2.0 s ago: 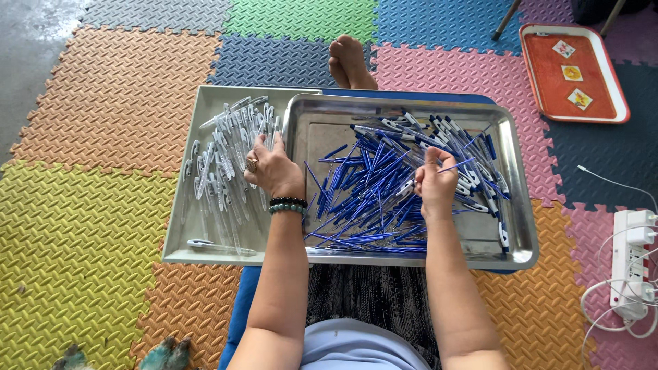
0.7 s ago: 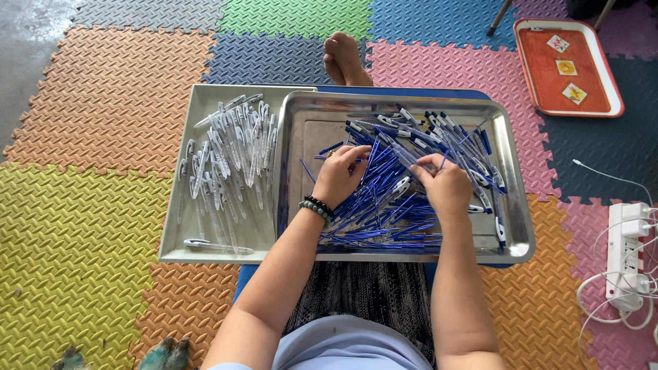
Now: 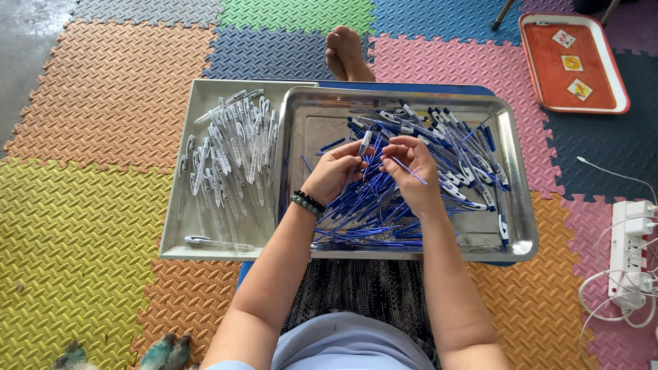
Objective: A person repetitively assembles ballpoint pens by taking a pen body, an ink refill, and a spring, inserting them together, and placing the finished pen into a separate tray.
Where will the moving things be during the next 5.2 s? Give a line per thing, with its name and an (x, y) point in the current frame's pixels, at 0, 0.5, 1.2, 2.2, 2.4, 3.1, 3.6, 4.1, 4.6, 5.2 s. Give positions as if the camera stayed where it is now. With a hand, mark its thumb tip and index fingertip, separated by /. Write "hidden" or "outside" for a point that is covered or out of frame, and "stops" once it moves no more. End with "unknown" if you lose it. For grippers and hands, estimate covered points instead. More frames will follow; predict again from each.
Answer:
thin blue ink refill: (408, 171) (418, 148) (409, 156) (406, 160) (405, 160) (402, 164) (424, 153) (425, 157) (434, 155) (440, 157)
clear pen barrel with white clip: (362, 151) (372, 159) (372, 163) (371, 163) (372, 163) (372, 164) (379, 175) (381, 183) (380, 193) (372, 182)
left hand: (361, 158)/(366, 139) (368, 162)/(375, 151) (373, 163)/(377, 151) (374, 163)/(376, 150) (374, 164)/(376, 151) (374, 164)/(376, 152) (382, 178)/(388, 167) (381, 188)/(391, 177) (380, 194)/(392, 184) (373, 180)/(381, 157)
right hand: (384, 160)/(392, 142) (387, 151)/(392, 150) (381, 153)/(390, 153) (380, 154)/(390, 155) (378, 154)/(389, 156) (378, 154)/(388, 156) (398, 152)/(399, 147) (395, 148)/(392, 154) (415, 143)/(402, 144) (422, 142)/(410, 144)

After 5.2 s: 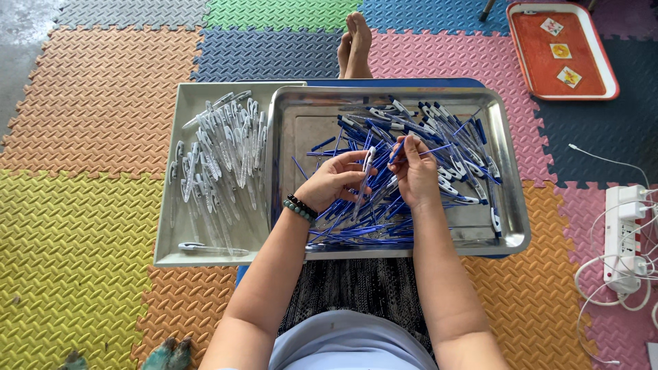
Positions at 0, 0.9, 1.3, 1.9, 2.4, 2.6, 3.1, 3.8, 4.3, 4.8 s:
thin blue ink refill: (431, 150) (422, 151) (411, 151) (420, 150) (431, 152) (414, 154) (420, 157) (410, 155) (402, 153) (430, 146)
clear pen barrel with white clip: (364, 179) (360, 181) (348, 177) (360, 161) (347, 159) (328, 156) (245, 138) hidden hidden hidden
clear pen barrel with white clip: hidden hidden hidden hidden hidden hidden hidden hidden (378, 149) (352, 158)
left hand: (365, 176)/(372, 153) (362, 174)/(367, 144) (353, 165)/(362, 159) (362, 164)/(369, 160) (361, 171)/(360, 163) (329, 164)/(340, 135) (255, 153)/(246, 129) (284, 136)/(243, 126) (368, 158)/(367, 141) (353, 153)/(352, 137)
right hand: (412, 136)/(400, 139) (392, 142)/(392, 142) (386, 143)/(377, 144) (381, 148)/(397, 131) (400, 138)/(411, 138) (383, 148)/(390, 149) (400, 163)/(409, 171) (386, 168)/(398, 174) (379, 161)/(384, 161) (400, 142)/(406, 132)

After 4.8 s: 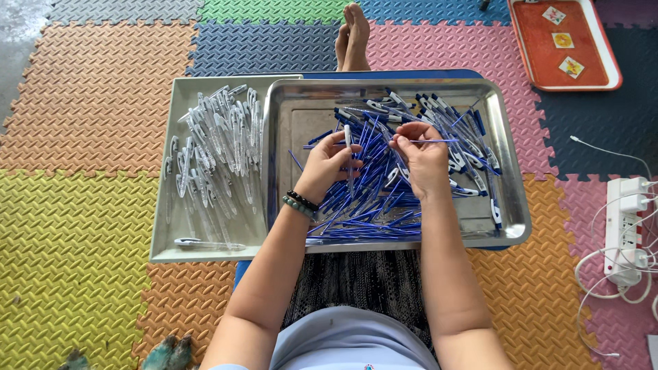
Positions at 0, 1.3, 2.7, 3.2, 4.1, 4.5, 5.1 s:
thin blue ink refill: (428, 141) (397, 139) (392, 147) (390, 149) (415, 144) (418, 143) (423, 143)
clear pen barrel with white clip: (349, 154) (359, 154) (360, 158) (360, 158) (370, 166) (372, 166) (371, 171)
left hand: (350, 149)/(349, 133) (360, 157)/(362, 137) (361, 158)/(361, 136) (362, 158)/(360, 137) (370, 167)/(375, 150) (373, 174)/(377, 155) (374, 176)/(379, 157)
right hand: (397, 137)/(403, 126) (372, 142)/(378, 141) (366, 148)/(376, 147) (366, 147)/(376, 148) (385, 136)/(384, 135) (388, 135)/(386, 143) (396, 131)/(385, 134)

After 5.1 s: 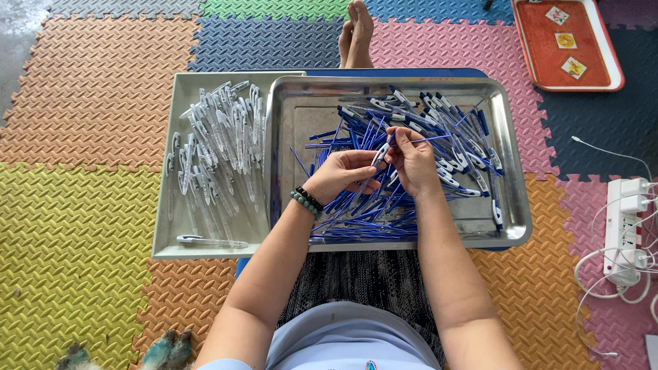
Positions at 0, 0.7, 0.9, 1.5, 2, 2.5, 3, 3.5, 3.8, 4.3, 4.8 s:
thin blue ink refill: (426, 140) (431, 137) (420, 138) (418, 138) (407, 140) (400, 148) (422, 136) (398, 141) (404, 141) (416, 140) (398, 137)
clear pen barrel with white clip: (373, 168) (351, 140) (331, 131) (333, 176) (329, 164) (300, 164) (264, 132) hidden hidden hidden hidden
clear pen barrel with white clip: hidden hidden hidden hidden hidden hidden hidden (380, 134) (355, 156) (352, 161) (357, 162)
left hand: (376, 172)/(381, 153) (352, 149)/(354, 127) (330, 137)/(333, 116) (347, 157)/(357, 145) (342, 156)/(350, 154) (321, 151)/(329, 148) (273, 133)/(265, 128) (318, 130)/(316, 122) (354, 140)/(366, 146) (353, 153)/(358, 139) (359, 163)/(362, 137)
right hand: (399, 127)/(388, 130) (402, 127)/(393, 131) (385, 134)/(380, 139) (383, 132)/(381, 130) (374, 142)/(371, 141) (361, 158)/(364, 150) (402, 135)/(403, 139) (382, 141)/(384, 139) (362, 158)/(352, 152) (379, 137)/(386, 133) (367, 143)/(377, 140)

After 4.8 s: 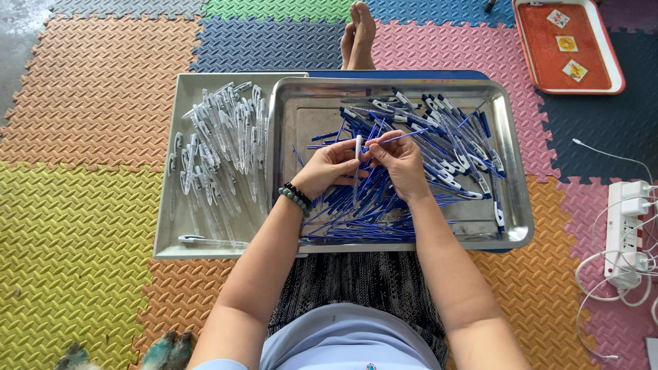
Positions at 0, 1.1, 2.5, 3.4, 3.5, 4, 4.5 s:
thin blue ink refill: (399, 138) (393, 155) (415, 148) stops
left hand: (360, 163)/(364, 138) (360, 158)/(361, 133) (362, 161)/(365, 143) (365, 174)/(368, 160) stops
right hand: (369, 144)/(378, 140) (361, 151)/(376, 152) (380, 142)/(389, 138) (382, 139)/(381, 145) stops

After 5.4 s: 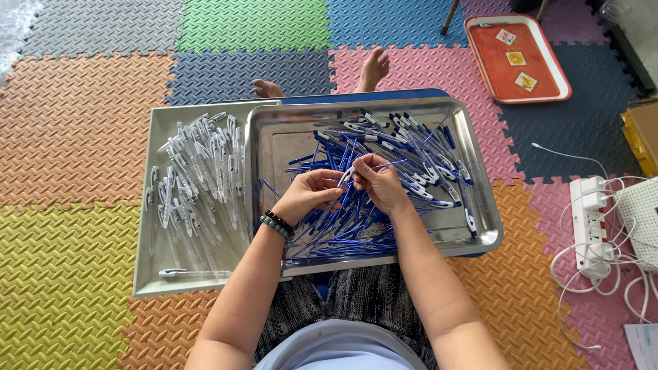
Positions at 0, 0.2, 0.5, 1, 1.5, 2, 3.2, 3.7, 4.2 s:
thin blue ink refill: (386, 164) (385, 165) (385, 165) (388, 166) (396, 162) (398, 164) (380, 166) (411, 162) (417, 161)
clear pen barrel with white clip: (340, 186) (340, 186) (339, 187) (340, 188) (338, 188) (328, 196) (313, 199) (320, 192) (319, 181)
left hand: (341, 193)/(343, 175) (341, 193)/(344, 175) (341, 192)/(345, 172) (341, 194)/(345, 175) (339, 192)/(345, 175) (329, 188)/(338, 161) (329, 181)/(340, 166) (326, 176)/(339, 169) (332, 178)/(330, 165)
right hand: (356, 159)/(356, 166) (357, 160)/(354, 164) (358, 158)/(351, 159) (356, 162)/(356, 167) (369, 151)/(361, 150) (366, 153)/(365, 153) (348, 167)/(348, 171) (387, 142)/(383, 149) (390, 142)/(385, 148)

